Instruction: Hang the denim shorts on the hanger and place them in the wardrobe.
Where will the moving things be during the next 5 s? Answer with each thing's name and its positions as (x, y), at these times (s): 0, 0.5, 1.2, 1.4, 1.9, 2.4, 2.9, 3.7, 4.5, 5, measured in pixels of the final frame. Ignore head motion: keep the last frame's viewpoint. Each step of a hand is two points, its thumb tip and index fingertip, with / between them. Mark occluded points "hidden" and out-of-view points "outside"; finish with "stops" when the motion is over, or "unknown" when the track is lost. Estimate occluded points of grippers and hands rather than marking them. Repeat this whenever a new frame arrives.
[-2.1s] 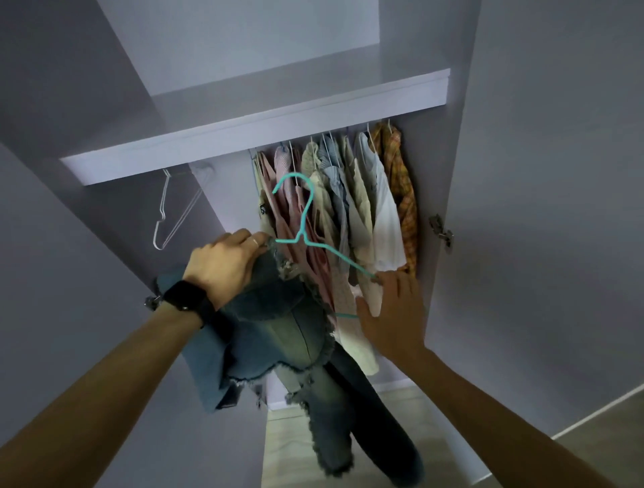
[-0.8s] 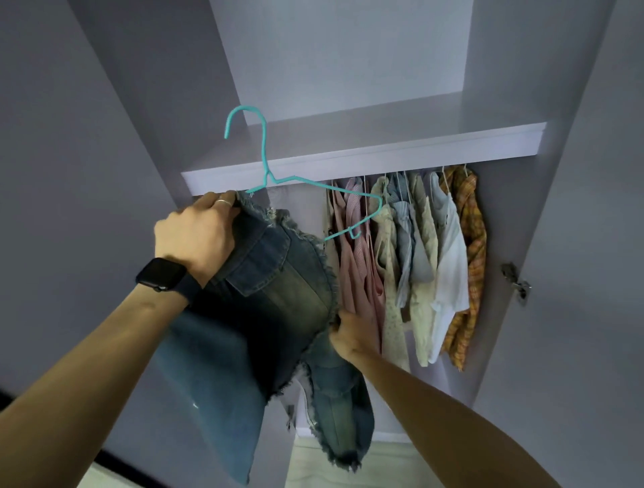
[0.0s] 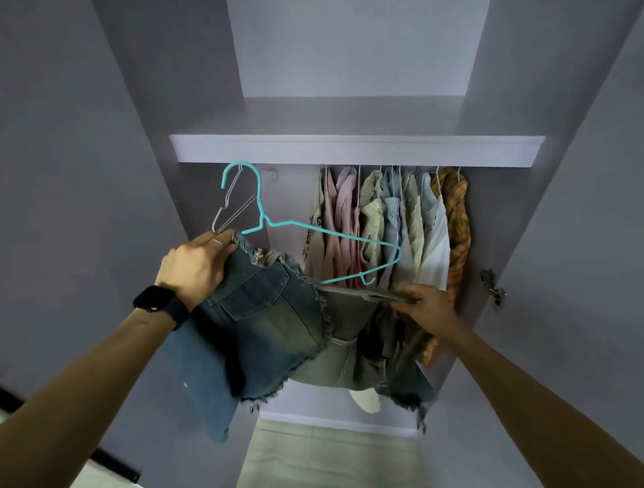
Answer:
frayed blue denim garment: (292, 327) (304, 331) (300, 322) (304, 333) (309, 335) (287, 341) (293, 339) (299, 327) (302, 341) (326, 320)
teal hanger: (264, 223) (293, 260) (287, 243) (304, 251) (308, 254) (304, 263) (298, 260) (325, 252) (306, 256) (293, 255)
left hand: (230, 244)/(229, 233) (249, 280)/(256, 262) (248, 264)/(252, 259) (264, 270)/(271, 264) (277, 271)/(276, 260) (263, 277)/(264, 266) (263, 272)/(267, 261) (282, 271)/(282, 252) (309, 262)/(303, 262) (294, 260)/(291, 260)
right hand: (392, 306)/(396, 303) (412, 265)/(409, 265) (397, 245)/(395, 246) (370, 254)/(371, 255) (342, 306)/(356, 294) (361, 282)/(361, 280) (331, 310)/(335, 303) (354, 263)/(378, 271) (337, 279)/(338, 277) (351, 273)/(350, 272)

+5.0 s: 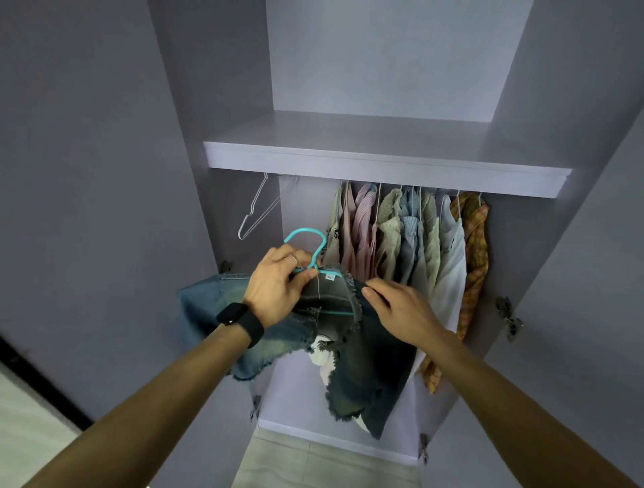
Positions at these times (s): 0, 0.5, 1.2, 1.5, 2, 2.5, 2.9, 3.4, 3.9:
frayed blue denim garment: (337, 332) (332, 357) (340, 354) (348, 350) (319, 334) (293, 298) (294, 273) (303, 249) (299, 270)
teal hanger: (313, 266) (316, 279) (338, 283) (343, 267) (294, 252) (279, 221) (300, 220) (312, 190) (293, 180)
left hand: (311, 270)/(308, 269) (326, 282)/(316, 277) (341, 284)/(330, 282) (343, 274)/(330, 273) (310, 265)/(309, 261) (267, 175)/(265, 139) (271, 172)/(268, 145) (275, 172)/(271, 147) (272, 173)/(265, 144)
right hand: (366, 288)/(364, 287) (348, 279)/(356, 290) (352, 302)/(360, 301) (357, 292)/(361, 292) (326, 286)/(335, 285) (304, 249)/(311, 250) (311, 227)/(316, 229) (318, 194)/(325, 194) (303, 238)/(322, 232)

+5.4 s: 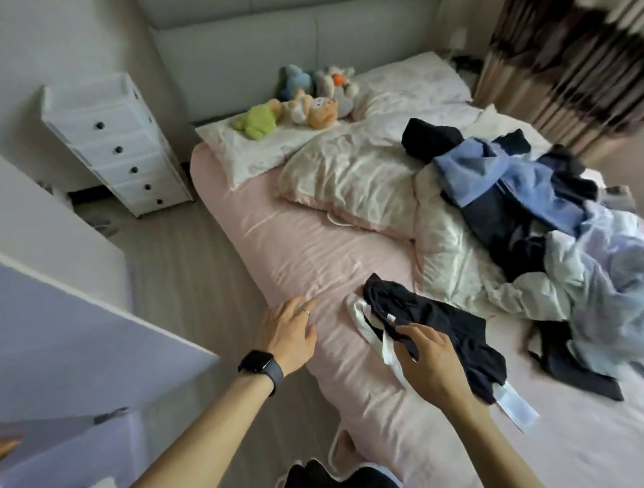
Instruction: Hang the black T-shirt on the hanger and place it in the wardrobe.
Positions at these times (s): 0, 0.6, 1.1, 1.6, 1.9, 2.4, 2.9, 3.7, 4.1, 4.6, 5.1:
black T-shirt: (438, 322) (438, 322) (437, 320) (342, 250) (253, 203) (33, 408) outside outside hidden hidden hidden
left hand: (314, 324)/(316, 295) (339, 309)/(338, 291) (340, 324)/(339, 316) (334, 228)/(334, 217) (247, 188)/(241, 188) outside outside unknown
right hand: (398, 344)/(398, 327) (414, 325)/(419, 315) (405, 316)/(404, 318) (358, 199)/(354, 184) (274, 167)/(254, 157) (105, 312)/(121, 307) outside outside outside unknown

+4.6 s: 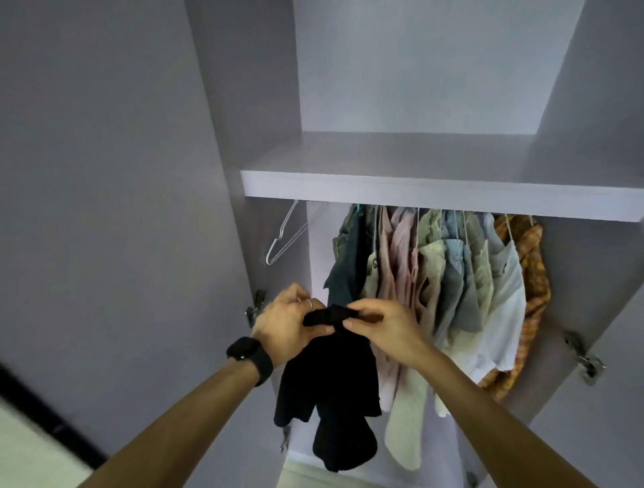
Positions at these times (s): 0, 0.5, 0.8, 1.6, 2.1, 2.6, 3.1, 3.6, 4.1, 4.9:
black T-shirt: (334, 377) (225, 325) (230, 331) (222, 332) (318, 429) (340, 479) (365, 450) (347, 382) (333, 381) (387, 345)
white wire hanger: (286, 233) (286, 233) (285, 225) (308, 240) (334, 329) (406, 410) (386, 347) (428, 333) (453, 390) (413, 217)
left hand: (331, 325)/(327, 310) (234, 274)/(233, 252) (232, 273)/(233, 250) (236, 281)/(237, 262) (320, 366)/(325, 353) (350, 423)/(381, 413) (357, 369)/(367, 357) (295, 332)/(302, 334) (331, 289)/(333, 290) (383, 220)/(388, 223)
right hand: (346, 324)/(341, 311) (277, 255)/(283, 255) (266, 250)/(270, 258) (314, 247)/(308, 273) (407, 382)/(430, 426) (418, 380)/(410, 395) (361, 378)/(377, 391) (408, 327)/(414, 338) (429, 358)/(430, 352) (470, 232)/(484, 249)

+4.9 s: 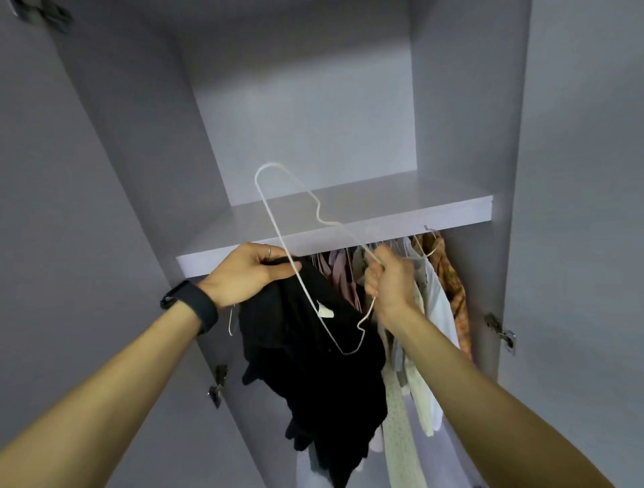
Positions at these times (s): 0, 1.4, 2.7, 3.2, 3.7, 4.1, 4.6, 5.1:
black T-shirt: (317, 362) (290, 417) (300, 423) (302, 397) (264, 368) (262, 341) (280, 305) (280, 305)
white wire hanger: (327, 257) (288, 320) (280, 337) (269, 329) (264, 296) (265, 267) (271, 271) (271, 271)
left hand: (299, 266)/(304, 267) (295, 298)/(287, 313) (280, 325)/(274, 313) (210, 300)/(201, 262) (213, 294)/(203, 264) (212, 293)/(203, 264) (209, 300)/(198, 267) (338, 393)/(340, 366)
right hand: (369, 257)/(378, 267) (347, 313)/(365, 333) (319, 358)/(330, 355) (287, 349)/(297, 350) (264, 306)/(267, 314) (259, 281)/(267, 282) (271, 332)/(285, 317) (395, 398)/(392, 382)

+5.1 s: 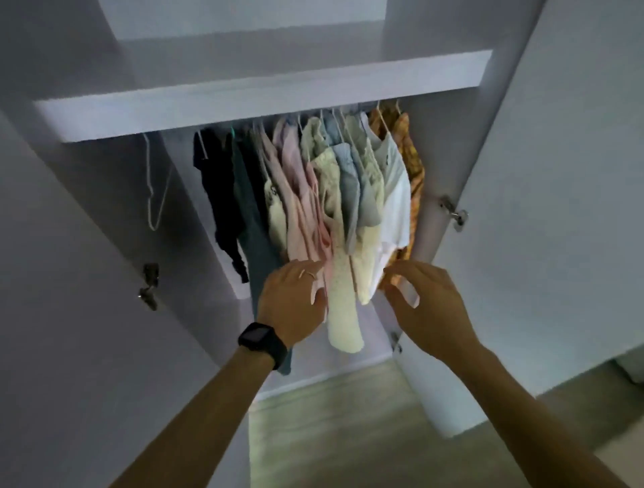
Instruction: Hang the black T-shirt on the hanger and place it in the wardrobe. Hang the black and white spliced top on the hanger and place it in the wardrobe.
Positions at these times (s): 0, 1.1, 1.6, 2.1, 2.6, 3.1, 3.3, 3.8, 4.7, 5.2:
dark top with white collar: hidden outside outside outside outside (425, 397) (407, 371) (380, 376) (279, 375) (289, 371)
left hand: (321, 285)/(321, 258) outside outside outside outside (414, 297)/(411, 297) (386, 300)/(383, 300) (311, 299)/(303, 305) (220, 326)/(228, 310) (222, 301)/(204, 297)
right hand: (390, 286)/(387, 271) outside outside outside outside (515, 415)/(522, 425) (494, 387)/(502, 393) (425, 327)/(433, 347) (339, 333)/(346, 317) (341, 292)/(349, 281)

